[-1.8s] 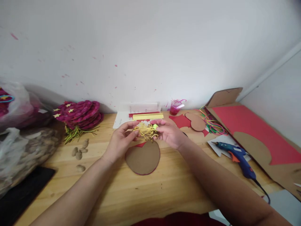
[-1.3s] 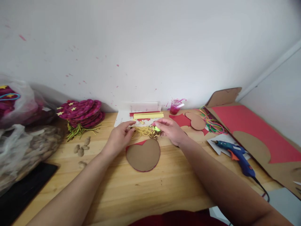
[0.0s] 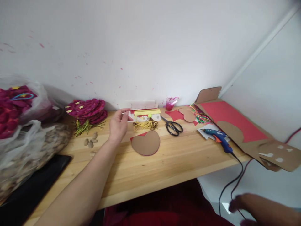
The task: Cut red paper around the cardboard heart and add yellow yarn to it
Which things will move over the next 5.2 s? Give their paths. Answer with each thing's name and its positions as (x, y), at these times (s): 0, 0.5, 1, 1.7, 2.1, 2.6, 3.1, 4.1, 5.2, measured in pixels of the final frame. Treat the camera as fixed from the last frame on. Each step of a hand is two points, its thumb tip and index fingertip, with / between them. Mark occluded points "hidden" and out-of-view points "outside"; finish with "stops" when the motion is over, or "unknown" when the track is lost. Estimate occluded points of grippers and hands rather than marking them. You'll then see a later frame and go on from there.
tangled yellow yarn bundle: (146, 125) (147, 124) (146, 120) (151, 120) (150, 120) (142, 118) stops
long yellow yarn strand: hidden hidden (157, 122) (172, 113) (172, 113) (164, 117) (156, 127) (161, 135) (155, 129)
left hand: (128, 112)/(129, 109) (135, 126)/(137, 120) (119, 106)/(116, 106) (105, 103)/(98, 99) (135, 119)/(133, 117) (160, 134)/(162, 131) (133, 110)/(132, 111) (140, 118)/(136, 118) (157, 129)/(158, 136)

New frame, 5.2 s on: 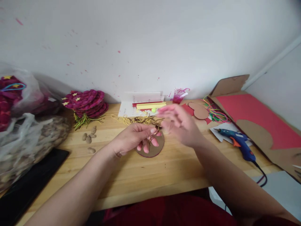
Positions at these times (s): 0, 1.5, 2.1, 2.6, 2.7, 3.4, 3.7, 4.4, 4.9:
left hand: (158, 129)/(160, 137) (151, 128)/(152, 126) (153, 128)/(152, 130) (153, 132)/(151, 137) (153, 128)/(150, 135) (152, 126)/(150, 126) (154, 124)/(150, 124) (154, 125)/(153, 120) (152, 126)/(150, 127)
right hand: (161, 122)/(161, 111) (157, 121)/(157, 125) (155, 122)/(157, 126) (152, 135)/(145, 124) (151, 132)/(149, 128) (155, 121)/(158, 124) stops

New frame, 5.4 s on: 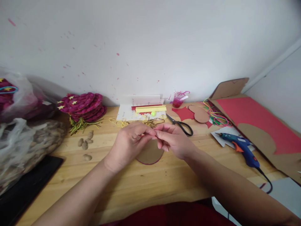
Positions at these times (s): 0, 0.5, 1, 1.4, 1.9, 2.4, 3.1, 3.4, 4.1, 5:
long yellow yarn strand: (159, 138) (157, 134) (156, 131) (156, 131) (156, 131) (156, 132) (157, 133) (156, 133) (157, 132) (157, 138)
left hand: (152, 135)/(155, 136) (153, 130)/(149, 122) (156, 130)/(155, 128) (157, 131)/(155, 129) (156, 131)/(154, 129) (154, 130)/(154, 129) (153, 129)/(153, 128) (153, 129)/(153, 129) (156, 132)/(155, 127) (159, 136)/(159, 132)
right hand: (152, 132)/(154, 134) (155, 128)/(155, 130) (156, 126)/(154, 126) (156, 128)/(154, 126) (155, 129)/(154, 126) (156, 128)/(154, 127) (156, 128)/(154, 126) (155, 129)/(154, 127) (156, 128)/(155, 123) (155, 134)/(152, 126)

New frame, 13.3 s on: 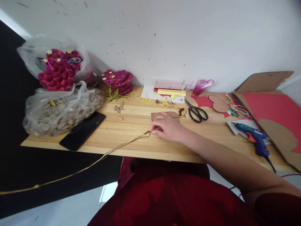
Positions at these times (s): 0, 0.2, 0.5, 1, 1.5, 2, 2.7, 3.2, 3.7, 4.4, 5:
long yellow yarn strand: (127, 143) (131, 141) (149, 128) (151, 126) (148, 126) (149, 130) (153, 133) (152, 130) (155, 125) stops
right hand: (152, 131)/(154, 131) (152, 127)/(154, 129) (154, 126)/(157, 126) (157, 123)/(160, 124) (156, 128)/(154, 130) (154, 129)/(153, 130) (157, 128)/(158, 128) (158, 121)/(161, 124) (167, 113)/(165, 112) (169, 115)/(166, 110) (177, 113)/(178, 114)

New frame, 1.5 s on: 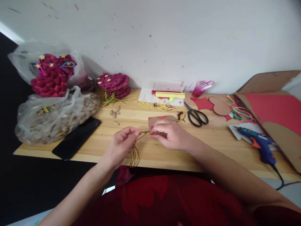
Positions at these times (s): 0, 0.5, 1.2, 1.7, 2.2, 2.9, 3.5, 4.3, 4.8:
long yellow yarn strand: (144, 133) (145, 137) (149, 141) (148, 137) (152, 131) (151, 130) (150, 130) (149, 127) (150, 129)
left hand: (142, 132)/(139, 135) (144, 135)/(141, 139) (150, 147)/(145, 150) (145, 140)/(144, 146) (140, 140)/(139, 145) (129, 141)/(127, 144) (119, 141)/(117, 144) (116, 142)/(115, 145) unknown
right hand: (153, 135)/(151, 137) (150, 136)/(149, 137) (153, 135)/(154, 135) (154, 128)/(157, 131) (164, 118)/(163, 117) (166, 120)/(164, 115) (175, 117)/(177, 117) (196, 104)/(192, 102) (207, 106)/(198, 104)

